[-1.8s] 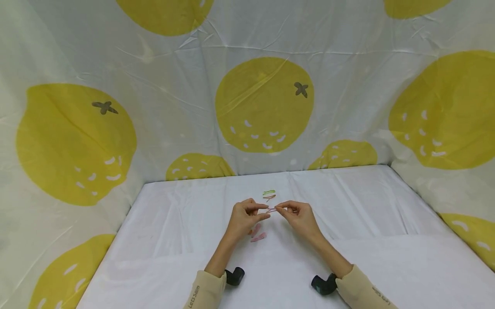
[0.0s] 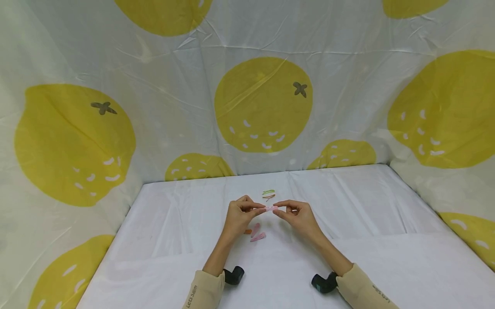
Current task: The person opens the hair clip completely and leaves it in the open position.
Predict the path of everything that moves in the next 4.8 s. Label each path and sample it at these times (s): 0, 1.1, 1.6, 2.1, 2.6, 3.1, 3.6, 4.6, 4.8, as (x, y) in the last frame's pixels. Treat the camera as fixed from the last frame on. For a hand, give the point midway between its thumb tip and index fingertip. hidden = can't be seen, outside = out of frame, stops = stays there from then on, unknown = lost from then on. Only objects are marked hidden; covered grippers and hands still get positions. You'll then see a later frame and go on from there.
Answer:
left hand: (260, 210) (261, 210) (261, 212) (260, 209) (259, 204) (259, 203) (260, 201) (252, 212) (250, 221)

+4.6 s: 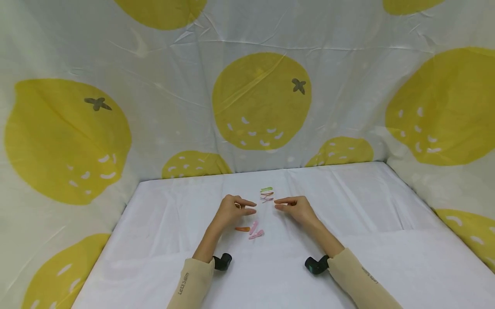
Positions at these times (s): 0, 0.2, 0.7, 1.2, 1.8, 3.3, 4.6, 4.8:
pink snap hair clip: (257, 235) (257, 235) (258, 234) (260, 234) (262, 233) (264, 213) (266, 211) (267, 210)
left hand: (251, 210) (248, 219) (250, 237) (250, 237) (251, 236) (254, 215) (258, 214) (259, 213)
right hand: (271, 205) (266, 216) (256, 233) (258, 233) (263, 232) (264, 213) stops

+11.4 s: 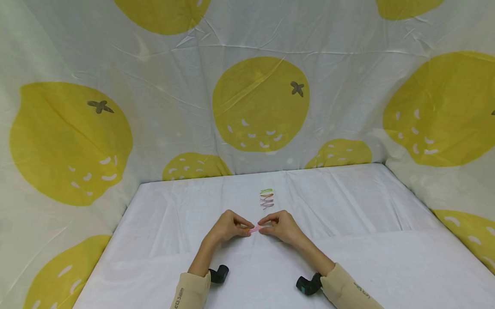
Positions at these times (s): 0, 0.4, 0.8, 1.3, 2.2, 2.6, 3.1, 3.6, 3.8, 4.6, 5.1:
pink snap hair clip: (255, 228) (255, 229) (255, 229) (258, 218) (260, 213) (261, 215) (262, 212) (263, 213) (263, 214) stops
left hand: (247, 232) (245, 231) (245, 230) (248, 219) (251, 214) (251, 216) (253, 214) (255, 214) (255, 215) stops
right hand: (254, 230) (254, 230) (255, 229) (258, 218) (260, 215) (262, 218) (262, 214) (264, 214) (264, 215) stops

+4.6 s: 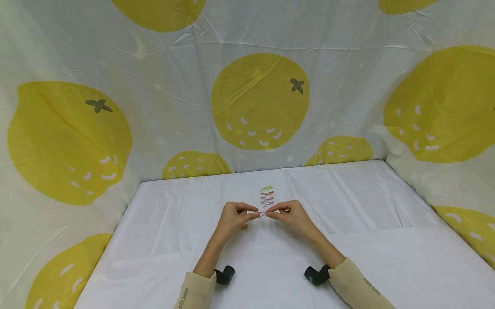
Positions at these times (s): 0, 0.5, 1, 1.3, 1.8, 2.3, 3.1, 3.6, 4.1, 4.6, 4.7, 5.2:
orange snap hair clip: (244, 227) (244, 227) (244, 227) (244, 227) (244, 227) (244, 227) (244, 227) (244, 227) (244, 228) (257, 232) (257, 231) (260, 217)
left hand: (254, 214) (255, 217) (258, 213) (259, 210) (258, 210) (258, 210) (255, 211) (237, 225) (235, 229) (248, 231) (249, 230) (250, 219)
right hand: (261, 215) (263, 216) (269, 213) (269, 208) (268, 207) (267, 207) (268, 207) (261, 218) (255, 225) (256, 234) (256, 232) (260, 218)

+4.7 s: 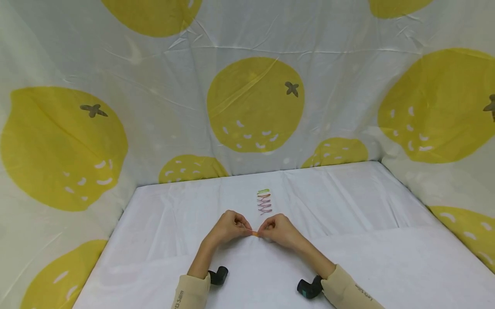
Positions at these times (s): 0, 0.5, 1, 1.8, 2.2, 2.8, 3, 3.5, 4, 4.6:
orange snap hair clip: (254, 233) (257, 220) (259, 214) (258, 211) (257, 211) (258, 212) (258, 211) (259, 212) stops
left hand: (246, 233) (247, 222) (250, 216) (248, 211) (248, 211) (250, 213) (250, 213) (252, 214) stops
right hand: (254, 235) (257, 220) (262, 216) (258, 214) (257, 215) (257, 216) (257, 214) (258, 215) stops

